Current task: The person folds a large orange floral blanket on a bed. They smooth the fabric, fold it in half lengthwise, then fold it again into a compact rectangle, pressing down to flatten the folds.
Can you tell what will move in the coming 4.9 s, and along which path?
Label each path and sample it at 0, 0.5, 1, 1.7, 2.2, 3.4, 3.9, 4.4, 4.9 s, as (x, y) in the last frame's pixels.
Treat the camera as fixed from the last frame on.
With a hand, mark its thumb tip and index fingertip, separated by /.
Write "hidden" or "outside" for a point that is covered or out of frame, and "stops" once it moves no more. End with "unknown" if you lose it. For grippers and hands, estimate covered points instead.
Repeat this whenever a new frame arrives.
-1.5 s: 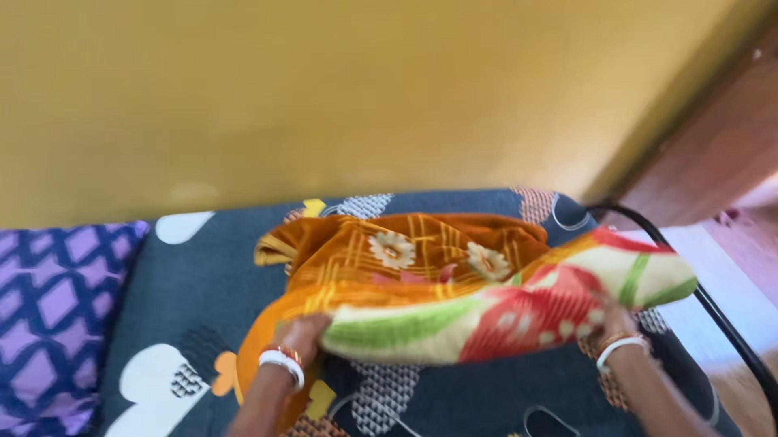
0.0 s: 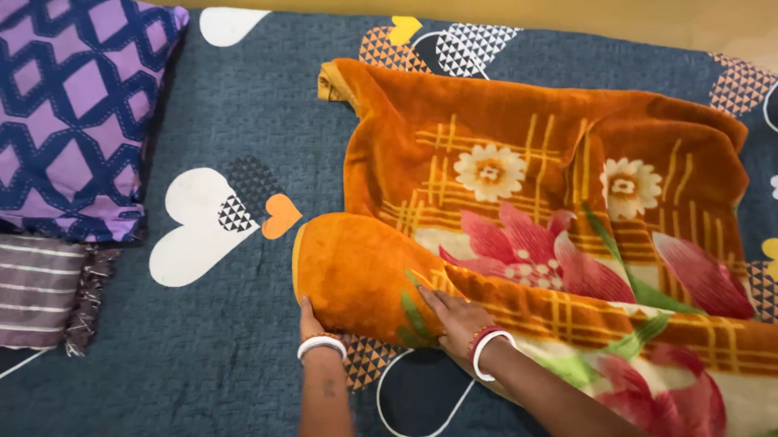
orange floral blanket: (541, 249) (522, 245) (493, 245) (464, 270) (462, 275) (445, 268) (458, 284) (482, 270) (507, 270)
left hand: (303, 297)/(322, 297) (306, 270)/(281, 270) (259, 313)/(240, 301) (348, 296)/(339, 268) (259, 285)/(238, 289) (258, 289)/(249, 278) (314, 316)/(300, 290) (420, 335)/(409, 304) (449, 330)/(437, 301)
right hand: (441, 338)/(420, 286) (441, 346)/(420, 314) (393, 345)/(391, 307) (360, 321)/(364, 289) (433, 289)/(442, 272) (346, 313)/(360, 287) (416, 322)/(426, 292) (459, 339)/(472, 307) (614, 352)/(628, 323)

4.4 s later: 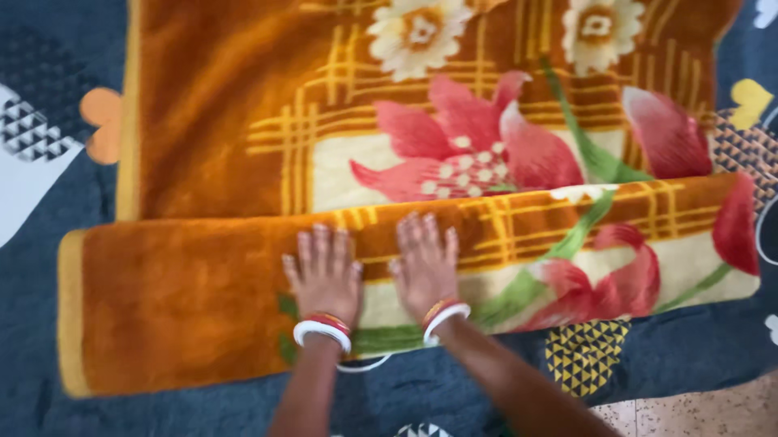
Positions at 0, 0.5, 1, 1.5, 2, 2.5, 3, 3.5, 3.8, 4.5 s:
orange floral blanket: (419, 170) (451, 165) (493, 158) (508, 139) (524, 138) (540, 141) (527, 130) (508, 120) (498, 118) (514, 101)
left hand: (351, 264)/(332, 229) (387, 251)/(368, 218) (555, 219)/(525, 185) (559, 216)/(529, 189) (560, 226)/(535, 196) (586, 245)/(582, 210) (542, 244)/(531, 208) (553, 224)/(545, 191) (563, 215)/(553, 183) (549, 166)/(542, 133)
right hand: (399, 260)/(411, 220) (571, 242)/(588, 208) (639, 246)/(660, 212) (688, 230)/(706, 206) (728, 280)/(707, 267) (622, 261)/(629, 223) (696, 239)/(718, 209) (571, 217)/(569, 185) (643, 194)/(654, 168) (580, 159)/(580, 127)

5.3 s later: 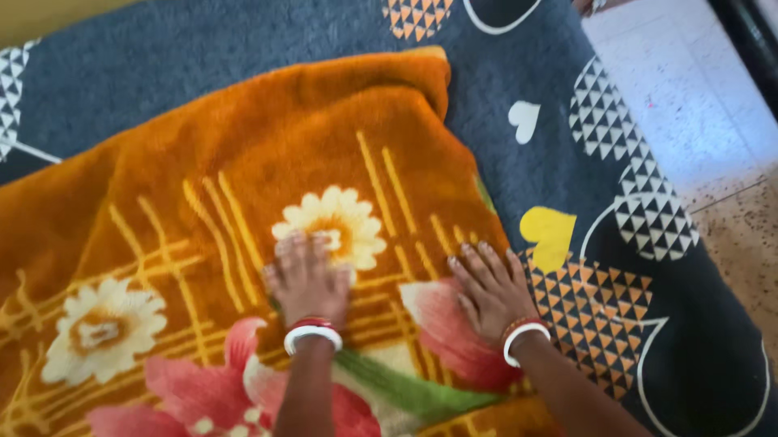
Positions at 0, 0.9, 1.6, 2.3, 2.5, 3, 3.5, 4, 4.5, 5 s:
orange floral blanket: (267, 279) (253, 231) (255, 248) (195, 347) (220, 338) (226, 293) (231, 248) (267, 240) (260, 242) (249, 267)
left hand: (353, 269)/(327, 233) (326, 259)/(299, 225) (324, 257)/(297, 223) (246, 248)/(233, 208) (231, 229)/(242, 203) (145, 110)/(143, 109) (350, 245)/(331, 204) (347, 210)/(323, 169) (346, 209)/(322, 168) (341, 203)/(320, 167)
right hand: (461, 292)/(457, 256) (434, 198)/(433, 159) (400, 90)/(410, 71) (444, 323)/(429, 310) (412, 325)/(427, 288) (442, 162)/(453, 156) (387, 324)/(367, 282) (434, 152)/(430, 114) (385, 161)/(373, 124) (362, 259)/(360, 218)

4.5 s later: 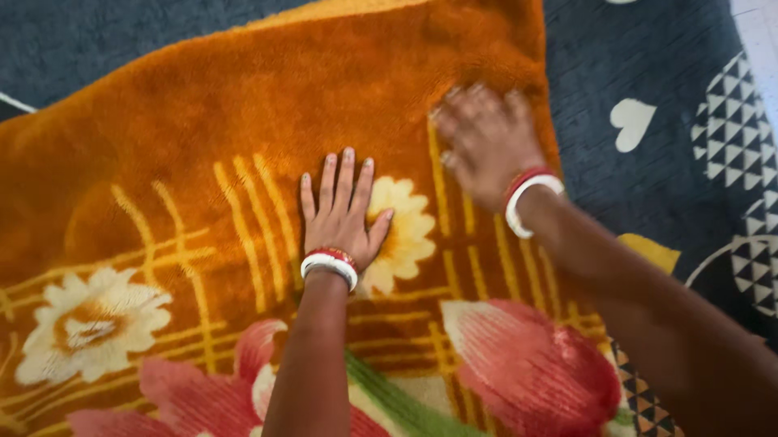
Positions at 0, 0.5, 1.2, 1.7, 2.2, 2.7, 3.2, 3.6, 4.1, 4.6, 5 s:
orange floral blanket: (286, 243) (270, 271) (220, 321) (161, 358) (157, 387) (151, 393) (145, 380) (135, 377) (120, 374) (67, 382) (96, 388)
left hand: (389, 212)/(366, 160) (385, 206)/(365, 159) (116, 392)/(83, 350) (120, 393)/(90, 351) (120, 390)/(89, 348) (117, 393)/(83, 351) (118, 391)/(85, 350) (122, 396)/(89, 353) (97, 431)/(82, 377) outside outside
right hand: (446, 161)/(436, 113) (403, 274)/(405, 226) (414, 266)/(418, 218) (309, 301)/(316, 253) (184, 366)/(189, 317) (185, 365)/(193, 316) (184, 365)/(188, 316) (188, 368)/(191, 320) (160, 361)/(184, 323) (51, 416)/(76, 363) (77, 394)/(97, 351)

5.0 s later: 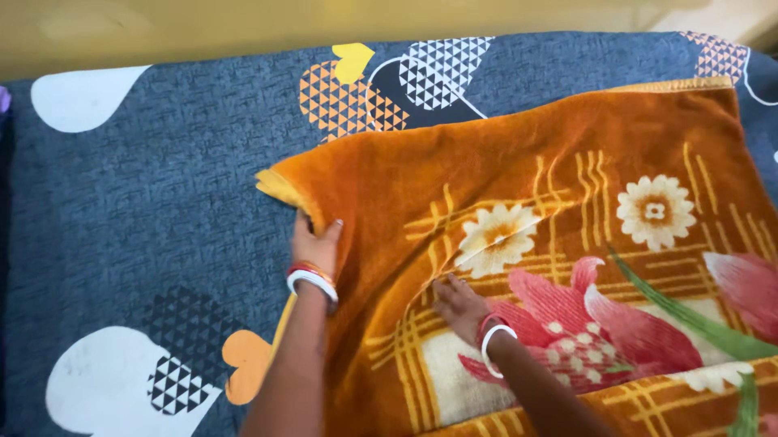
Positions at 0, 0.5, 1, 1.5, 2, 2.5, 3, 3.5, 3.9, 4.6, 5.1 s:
orange floral blanket: (535, 267) (565, 303) (569, 315) (615, 343) (592, 351) (559, 340) (489, 285) (470, 307) (455, 325) (441, 318) (437, 285)
left hand: (340, 222)/(317, 205) (388, 327)/(384, 308) (405, 340)/(402, 305) (501, 365)/(443, 315) (385, 378)/(411, 344) (334, 312)/(338, 298) (265, 284)/(252, 285) (247, 266)/(231, 266) (246, 265)/(234, 266) (309, 289)/(285, 255) (306, 288)/(283, 256)
right hand: (438, 304)/(438, 280) (453, 271)/(484, 243) (516, 291)/(524, 282) (468, 406)/(471, 383) (520, 353)/(502, 313) (469, 287)/(466, 279) (403, 250)/(416, 213) (436, 306)/(452, 274) (400, 317)/(417, 280) (481, 261)/(510, 240) (342, 305)/(353, 265)

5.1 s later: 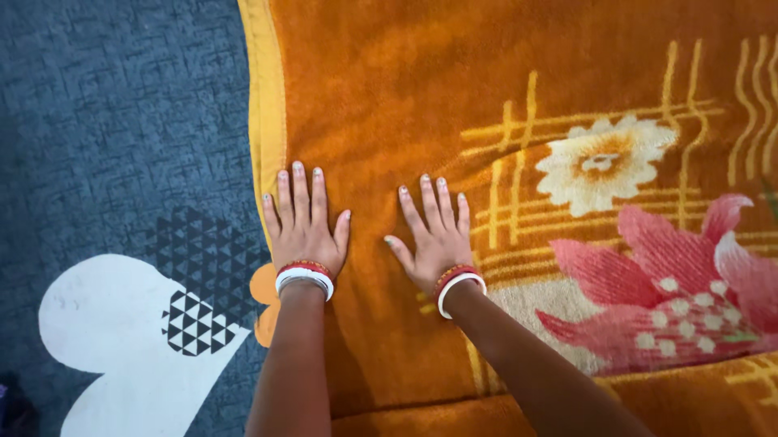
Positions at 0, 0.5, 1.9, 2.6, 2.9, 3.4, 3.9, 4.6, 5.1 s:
orange floral blanket: (523, 218) (523, 183) (545, 149) (539, 150) (564, 148) (579, 126) (572, 106) (568, 133) (591, 140)
left hand: (346, 212)/(316, 169) (342, 215)/(312, 173) (238, 10)/outside (361, 52)/outside (463, 90)/(446, 39) (500, 116)/(487, 71) (493, 120)/(476, 77) (494, 119)/(479, 74) (504, 115)/(488, 69)
right hand: (392, 236)/(408, 186) (516, 157)/(562, 125) (544, 150)/(604, 119) (541, 150)/(596, 121) (537, 151)/(592, 120) (521, 169)/(509, 125) (527, 53)/(517, 6) (574, 189)/(548, 151) (683, 94)/(676, 55)

